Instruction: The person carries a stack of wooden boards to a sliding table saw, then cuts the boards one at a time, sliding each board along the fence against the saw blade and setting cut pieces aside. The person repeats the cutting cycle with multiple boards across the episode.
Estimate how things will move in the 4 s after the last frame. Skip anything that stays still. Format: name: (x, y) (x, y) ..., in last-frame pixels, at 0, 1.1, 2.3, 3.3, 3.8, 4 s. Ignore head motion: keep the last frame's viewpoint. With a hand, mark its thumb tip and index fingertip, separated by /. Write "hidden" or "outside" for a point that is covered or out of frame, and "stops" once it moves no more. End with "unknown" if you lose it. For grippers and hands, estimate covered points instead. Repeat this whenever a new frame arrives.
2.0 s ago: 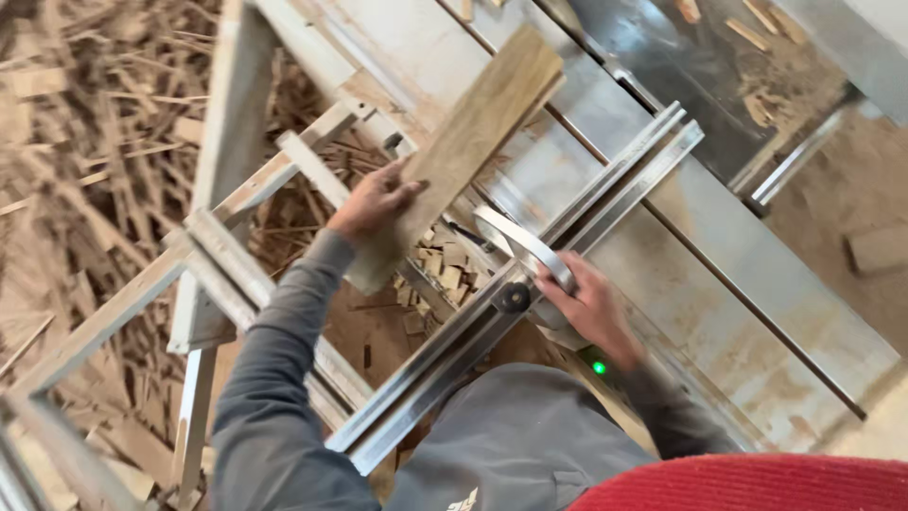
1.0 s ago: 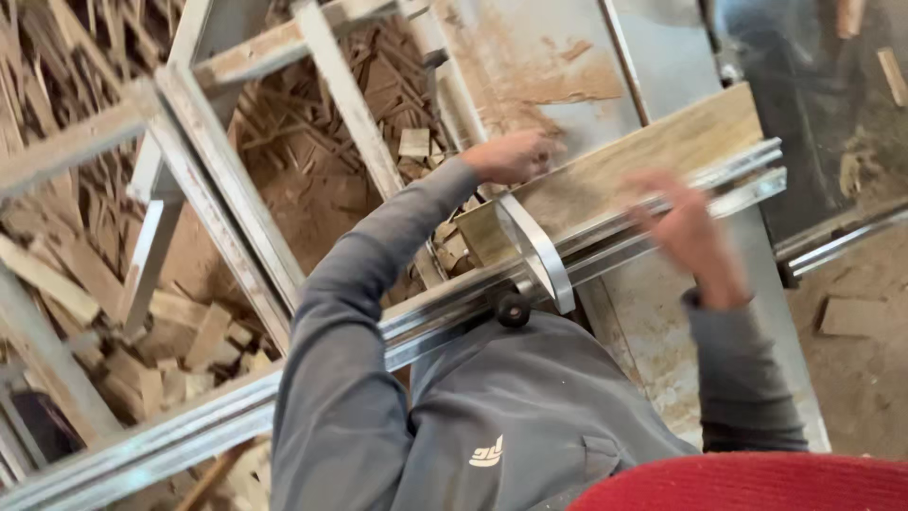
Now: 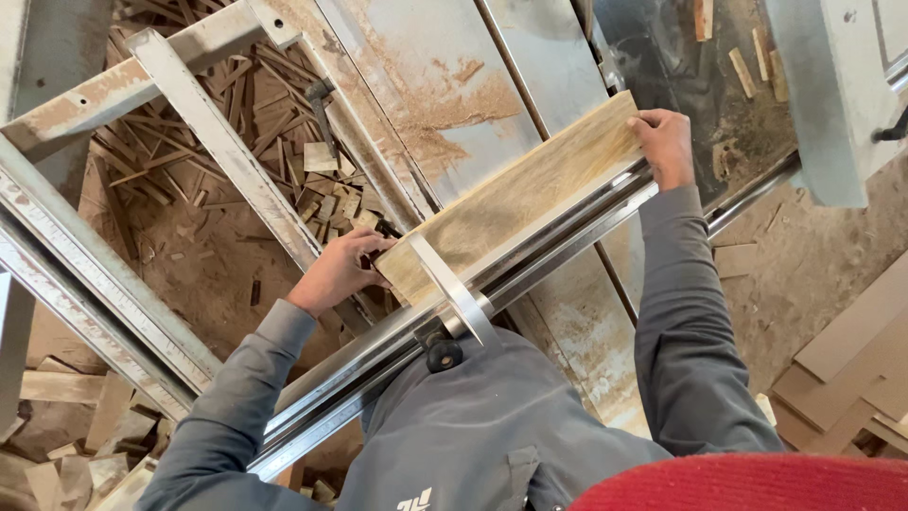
pair of mottled wooden boards: (508, 199) (508, 187) (461, 89) (483, 107) (495, 164) (500, 181)
sliding saw table with aluminium fence: (536, 255) (536, 255) (507, 132) (519, 159) (558, 227) (545, 238)
left hand: (387, 285)/(397, 243) (375, 206)/(406, 178) (445, 80)/(437, 63) (466, 98)/(449, 78) (507, 156)/(480, 118) (515, 175)/(490, 139)
right hand: (625, 115)/(629, 111) (606, 133)/(642, 104) (442, 146)/(442, 134) (461, 165)/(464, 160) (527, 218)/(528, 219) (680, 153)/(684, 152)

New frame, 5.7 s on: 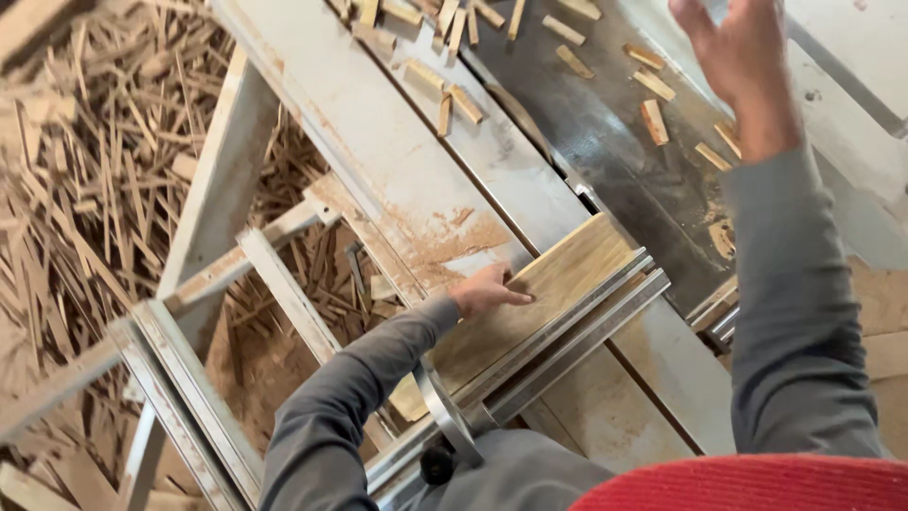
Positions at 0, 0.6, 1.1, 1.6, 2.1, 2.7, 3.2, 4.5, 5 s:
pair of mottled wooden boards: (514, 312) (742, 199) (586, 258) (560, 276) (561, 281) (554, 290) (554, 291) (529, 298) (520, 303)
left hand: (534, 298)/(515, 284) (660, 240)/(646, 207) (500, 253)/(528, 257) (481, 322)/(493, 295) (463, 350)/(470, 315) (502, 326)/(500, 297) (500, 328)/(495, 294) (486, 311)/(485, 277) (491, 318)/(489, 285)

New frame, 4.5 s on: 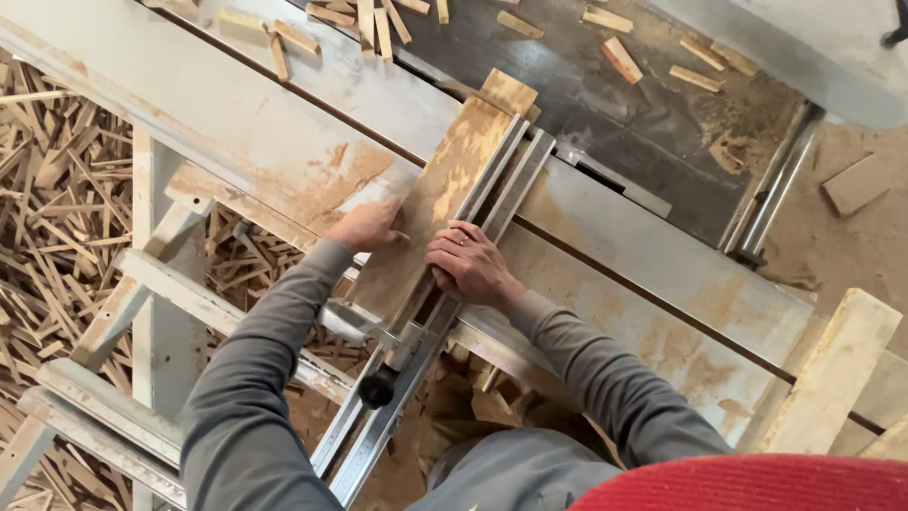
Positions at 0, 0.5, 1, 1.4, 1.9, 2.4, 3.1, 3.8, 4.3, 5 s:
pair of mottled wooden boards: (434, 210) (439, 223) (448, 218) (450, 225) (442, 221) (427, 193) (453, 188) (720, 424) (882, 463) (893, 489)
tan wooden boards: (887, 443) (887, 443) (887, 443) (887, 443) (887, 443) (887, 443) (887, 443) (887, 443) (887, 443) outside
small square wood offcuts: (511, 95) (511, 95) (406, 42) (442, 34) (526, 60) (550, 82) (451, 413) hidden hidden hidden
left hand: (407, 242)/(395, 211) (415, 247)/(403, 217) (420, 249)/(404, 224) (422, 257)/(406, 230) (431, 252)/(401, 224) (434, 217)/(413, 206) (450, 127)/(461, 104) (702, 460)/(692, 440) (692, 460)/(676, 469) (731, 494)/(728, 488)
right hand: (437, 266)/(430, 258) (538, 128)/(539, 131) (418, 34)/(428, 27) (455, 41)/(466, 34) (520, 96)/(548, 45) (546, 110)/(562, 85) (448, 412)/(449, 393) outside/(682, 490) outside outside

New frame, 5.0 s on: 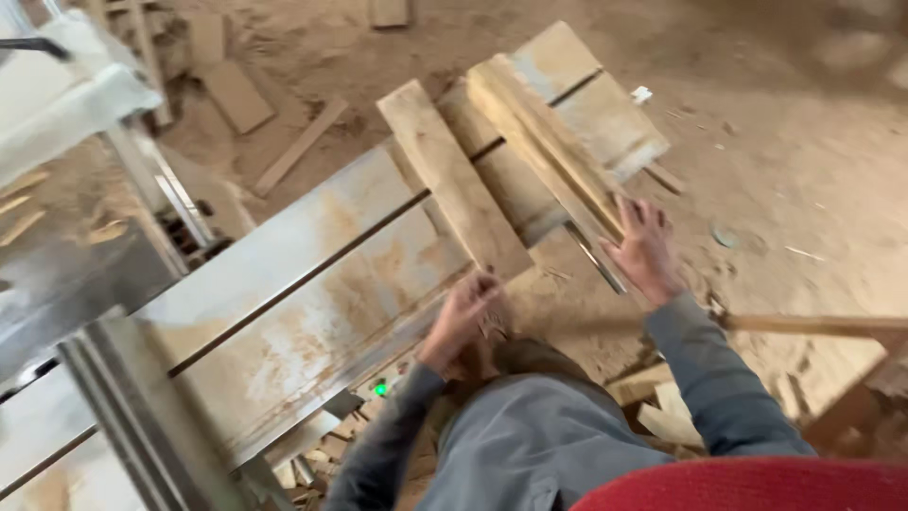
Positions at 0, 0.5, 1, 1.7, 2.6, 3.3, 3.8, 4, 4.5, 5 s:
pair of mottled wooden boards: (556, 145) (561, 163) (527, 186) outside outside outside outside outside hidden hidden
tan wooden boards: (539, 159) (548, 176) (528, 190) outside outside hidden hidden hidden hidden hidden
left hand: (498, 284)/(500, 279) (448, 37)/(468, 39) (459, 74)/(472, 76) outside outside outside outside outside outside (647, 433)/(647, 424)
right hand: (600, 240)/(625, 192) (595, 257)/(659, 219) (569, 266)/(608, 246) outside outside outside outside outside (899, 464)/outside (491, 313)/(482, 315)

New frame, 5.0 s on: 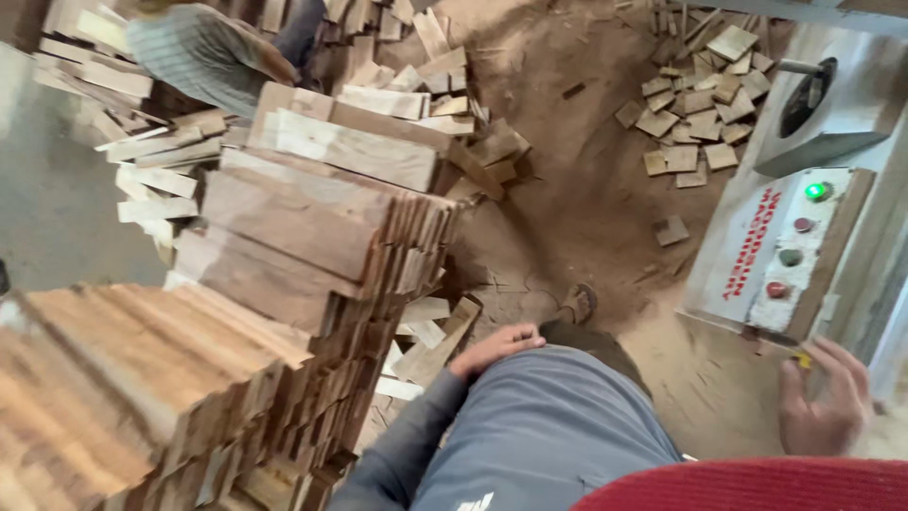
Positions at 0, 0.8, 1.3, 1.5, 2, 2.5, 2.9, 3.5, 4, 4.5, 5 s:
left hand: (537, 342)/(533, 348) (693, 96)/(672, 91) (769, 28)/(758, 6) outside outside outside outside outside outside outside outside
right hand: (787, 371)/(804, 365) outside outside outside outside outside outside outside outside outside outside

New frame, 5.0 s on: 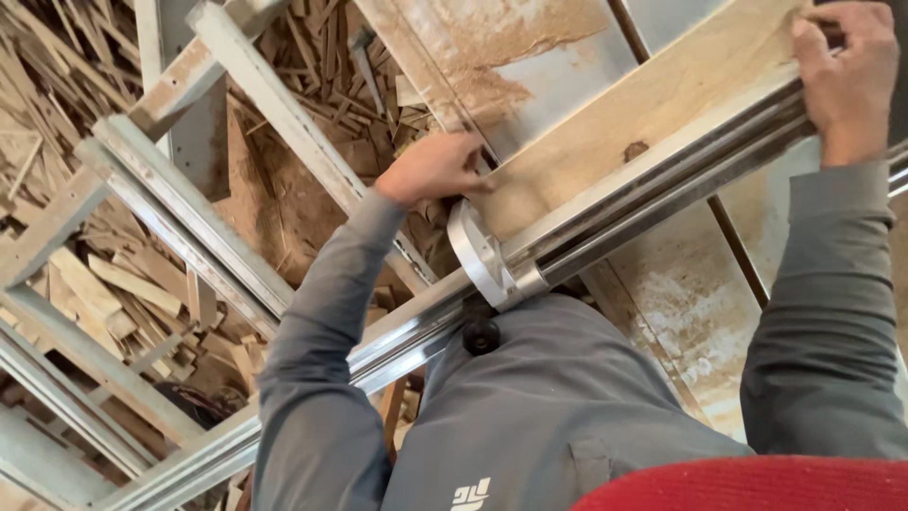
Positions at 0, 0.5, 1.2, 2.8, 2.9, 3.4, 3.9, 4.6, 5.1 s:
pale wooden board with a knot: (638, 125) (629, 123) (625, 130) hidden hidden hidden hidden (633, 158) (633, 158)
bundle of light wooden boards: hidden hidden hidden outside outside outside outside (850, 395) (776, 358)
curved metal flip stop: (478, 253) (479, 253) (486, 268) hidden hidden hidden hidden (491, 293) (491, 293)
sliding saw table with aluminium fence: (667, 185) (667, 185) (667, 185) (667, 185) (667, 185) (667, 185) (667, 185) (643, 189) (610, 129)
left hand: (496, 184)/(471, 160) (464, 188)/(458, 186) (460, 187)/(446, 197) (343, 507)/outside (348, 494)/outside (346, 508)/outside outside (319, 434)/(319, 459) (336, 306)/(326, 313)
right hand: (814, 43)/(814, 27) (806, 41)/(807, 28) (799, 47)/(812, 52) (443, 286)/(436, 271) (412, 334)/(404, 321) outside outside (787, 414)/(804, 392) (752, 399)/(769, 384)

